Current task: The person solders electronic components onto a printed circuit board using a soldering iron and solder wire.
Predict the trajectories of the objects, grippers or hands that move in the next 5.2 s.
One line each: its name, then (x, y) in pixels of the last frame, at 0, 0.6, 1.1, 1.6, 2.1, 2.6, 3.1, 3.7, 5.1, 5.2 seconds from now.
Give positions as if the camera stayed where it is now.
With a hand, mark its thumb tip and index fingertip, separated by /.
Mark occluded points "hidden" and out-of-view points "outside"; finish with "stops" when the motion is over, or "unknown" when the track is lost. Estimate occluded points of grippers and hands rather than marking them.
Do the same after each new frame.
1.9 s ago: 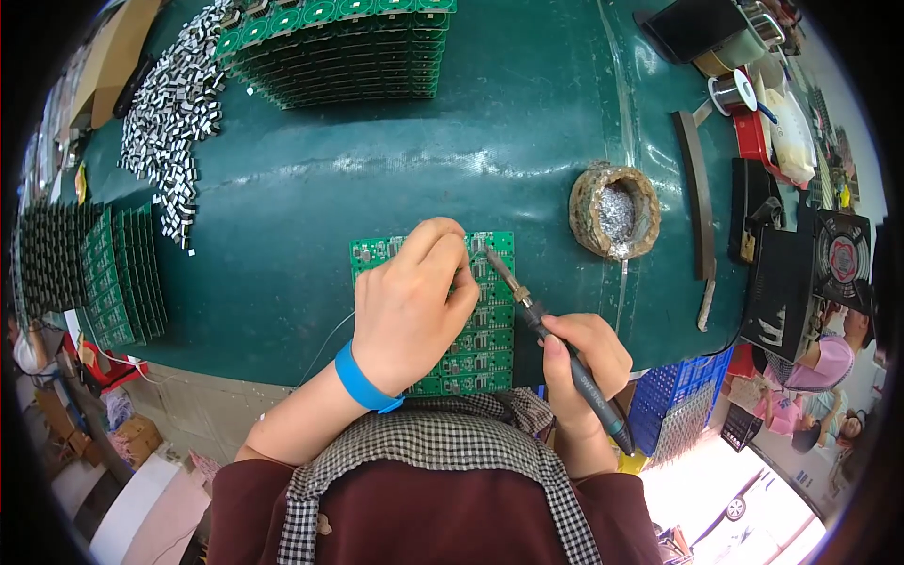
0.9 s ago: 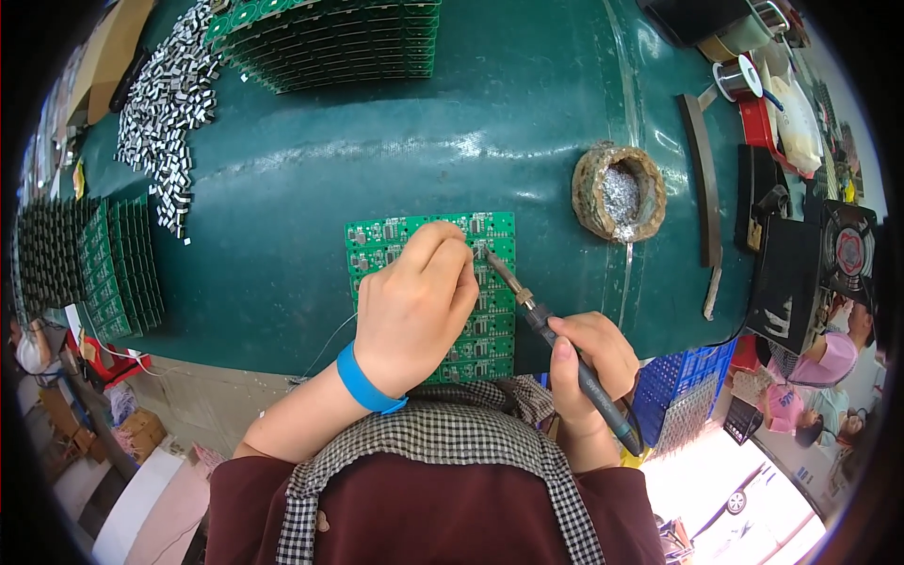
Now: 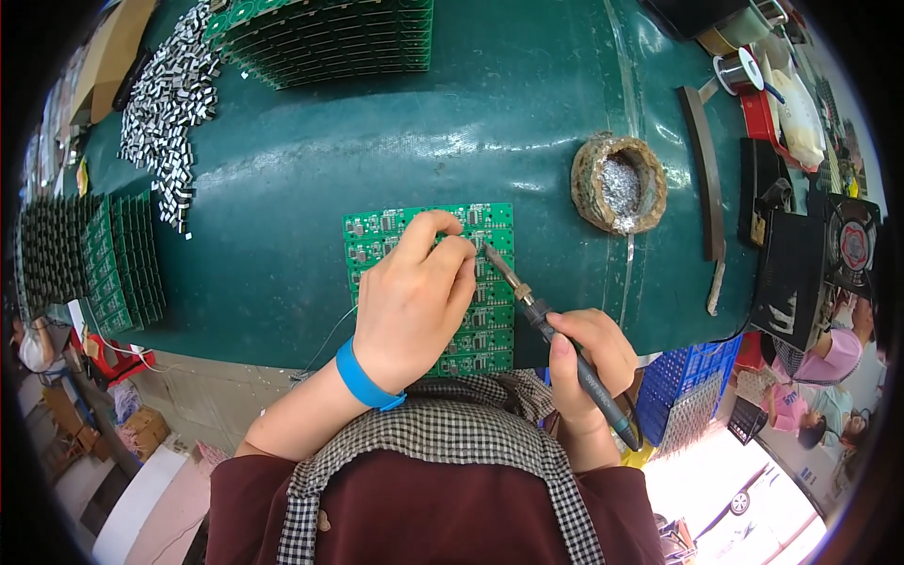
soldering iron: (548, 328) (559, 354) (558, 343) (557, 355) (548, 351) (561, 374) (545, 378) (547, 395) (547, 424) (550, 424)
thin solder wire: (476, 250) (473, 279) (464, 284) (472, 274) (474, 271) (466, 303) (479, 295) (475, 312) (470, 351) (469, 350)
left hand: (465, 265)/(462, 255) (460, 286)/(459, 276) (460, 285)/(459, 275) (461, 295)/(459, 283) (458, 288)/(462, 276) (460, 305)/(462, 291) (463, 307)/(466, 295) (461, 322)/(468, 313) (459, 350)/(467, 343) (458, 352)/(465, 344)
right hand: (548, 333)/(557, 317) (560, 356)/(566, 340) (556, 346)/(566, 330) (566, 358)/(567, 343) (553, 350)/(557, 339) (565, 379)/(567, 361) (549, 376)/(552, 365) (551, 391)/(552, 379) (549, 421)/(551, 409) (550, 420)/(552, 408)

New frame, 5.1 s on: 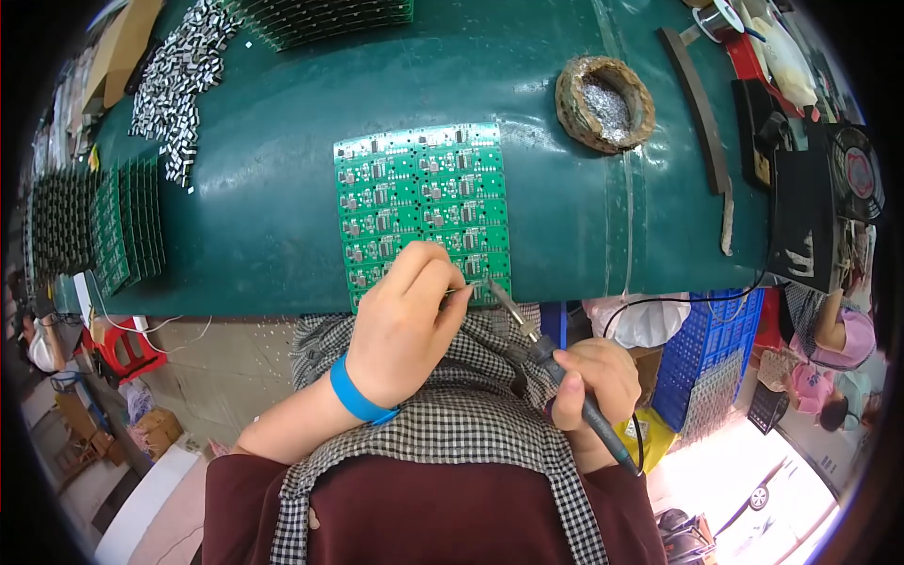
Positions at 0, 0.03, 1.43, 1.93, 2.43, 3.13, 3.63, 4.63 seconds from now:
soldering iron: (557, 367) (559, 367) (540, 383) (571, 335) (471, 241) (456, 240) (466, 233) (487, 230)
thin solder wire: (466, 287) (465, 286) (477, 300) (424, 239) (367, 175) (387, 160) (381, 157) (361, 171)
left hand: (455, 289)/(462, 277) (454, 290)/(460, 277) (464, 303)/(464, 293) (201, 238)/(201, 234) (371, 174)/(360, 171) (378, 168)/(371, 163) (377, 166)/(370, 158) (362, 174)/(357, 165)
right hand: (558, 363)/(559, 350) (559, 362)/(560, 349) (548, 381)/(549, 367) (559, 367)/(581, 343) (476, 255)/(479, 223) (459, 251)/(457, 219) (472, 241)/(471, 214) (490, 241)/(490, 212)

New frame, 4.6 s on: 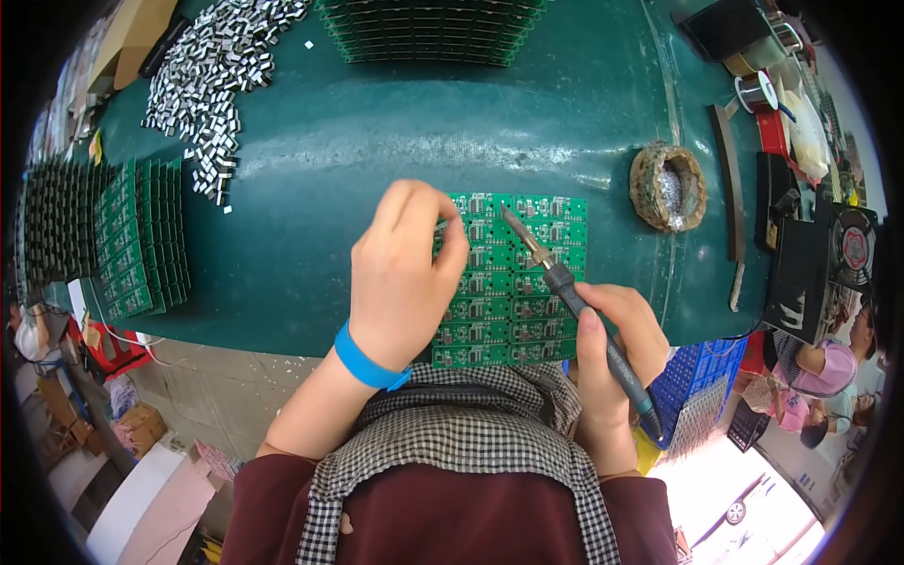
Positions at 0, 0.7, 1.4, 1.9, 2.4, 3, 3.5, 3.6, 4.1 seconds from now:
soldering iron: (575, 301) (550, 324) (551, 345) (549, 363) (546, 372) (547, 392) (539, 397) (542, 402) (547, 410)
thin solder wire: (448, 222) (472, 234) (469, 258) (475, 271) (474, 279) (460, 306) (477, 310) (477, 314) (461, 338)
left hand: (447, 223)/(446, 216) (458, 240)/(460, 232) (459, 269)/(457, 256) (460, 275)/(458, 267) (456, 287)/(462, 279) (453, 308)/(457, 302) (460, 312)/(462, 308) (459, 317)/(459, 311) (453, 337)/(453, 333)
right hand: (575, 310)/(580, 286) (551, 329)/(555, 306) (553, 350)/(558, 331) (552, 366)/(556, 347) (550, 374)/(551, 357) (552, 391)/(555, 378) (542, 399)/(545, 386) (545, 402)/(548, 390) (551, 411)/(553, 397)

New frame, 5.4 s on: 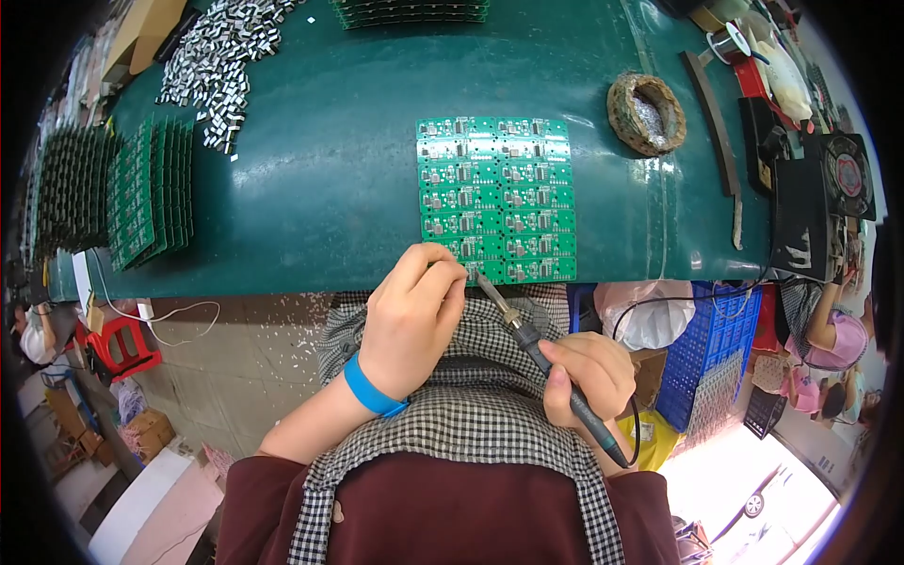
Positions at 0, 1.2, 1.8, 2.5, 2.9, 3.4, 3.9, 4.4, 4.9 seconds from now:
soldering iron: (542, 357) (621, 256) outside outside (717, 68) (616, 220) (613, 220) (622, 216) (616, 223)
green circuit board panel: (499, 198) (471, 180) (144, 184) (128, 190) stops
green circuit board panel: hidden outside outside outside (481, 95) (505, 251) (500, 246) (518, 248) (509, 254)
left hand: (455, 283)/(460, 274) (366, 261)/(355, 208) (120, 246)/(120, 227) (109, 251)/(105, 236) (262, 232)/(198, 184) (386, 263)/(400, 254) (382, 260)/(393, 248) (408, 270)/(416, 260) (398, 275)/(409, 264)
right hand: (550, 362)/(547, 346) (592, 250)/(591, 224) outside outside (645, 108)/(648, 77) (577, 257)/(586, 240) (573, 253)/(581, 238) (585, 249)/(591, 231) (581, 256)/(588, 239)

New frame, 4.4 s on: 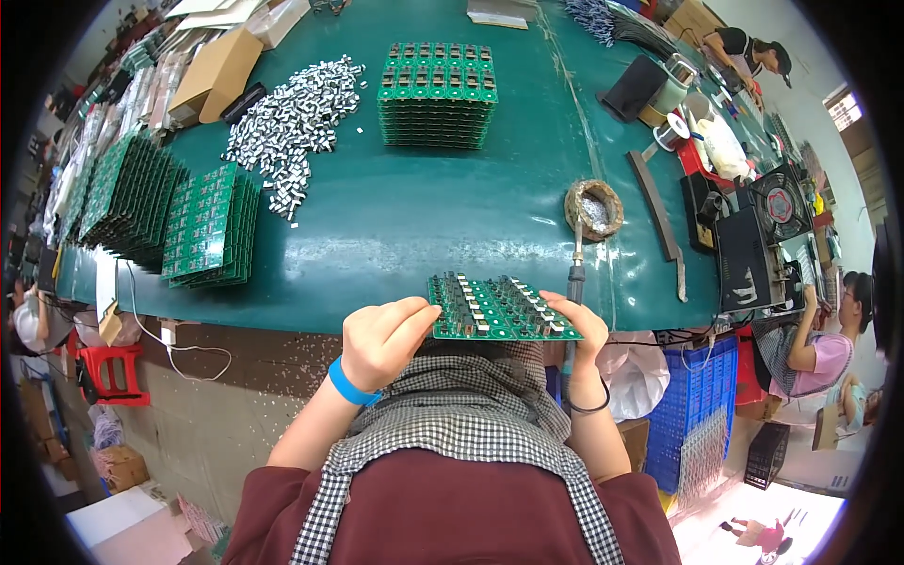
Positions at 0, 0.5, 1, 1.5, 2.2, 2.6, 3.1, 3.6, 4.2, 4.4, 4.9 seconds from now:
soldering iron: (575, 285) (570, 291) (568, 289) (581, 299) (584, 302) (589, 304) (580, 293) (550, 278) (540, 265) (544, 266) (559, 271)
green circuit board panel: (499, 308) (493, 313) (485, 311) stops
left hand: (424, 319)/(431, 308) (415, 324)/(426, 312) (405, 323)/(416, 305) stops
right hand: (550, 313)/(552, 298) (547, 318)/(550, 303) (541, 317)/(546, 302) (552, 344)/(559, 322) (548, 337)/(559, 326) (557, 329)/(565, 324) (550, 319)/(557, 301) (532, 307)/(529, 283) (533, 294)/(521, 270) (531, 297)/(524, 273) (533, 305)/(539, 280)

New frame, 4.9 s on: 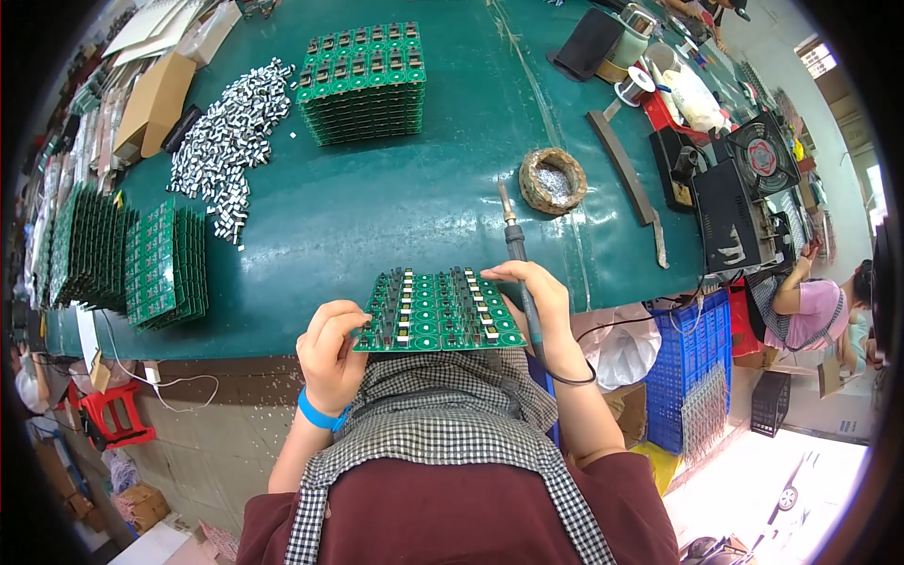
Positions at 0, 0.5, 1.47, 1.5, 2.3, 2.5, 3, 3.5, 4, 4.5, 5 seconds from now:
soldering iron: (518, 254) (526, 258) (547, 258) (547, 258) (547, 270) (545, 274) (543, 274) (542, 275) (543, 276) (543, 276) (550, 268)
green circuit board panel: (436, 311) (454, 310) (463, 310) (463, 309) (470, 325) (469, 329) (465, 331) (463, 331) (463, 333) (466, 329) (472, 313)
left hand: (358, 331)/(363, 317) (377, 340)/(380, 324) (391, 338)/(390, 327) (391, 338)/(390, 327) (400, 315)/(411, 275) (400, 309)/(419, 280) (394, 307)/(421, 284) (405, 318)/(420, 295) (396, 322)/(419, 292) (403, 326)/(418, 304) (400, 325)/(394, 307)
right hand: (495, 293)/(496, 268) (505, 305)/(505, 274) (515, 311)/(522, 285) (515, 311)/(522, 285) (525, 307)/(522, 295) (522, 309)/(521, 296) (519, 311)/(519, 298) (515, 311)/(518, 300) unknown

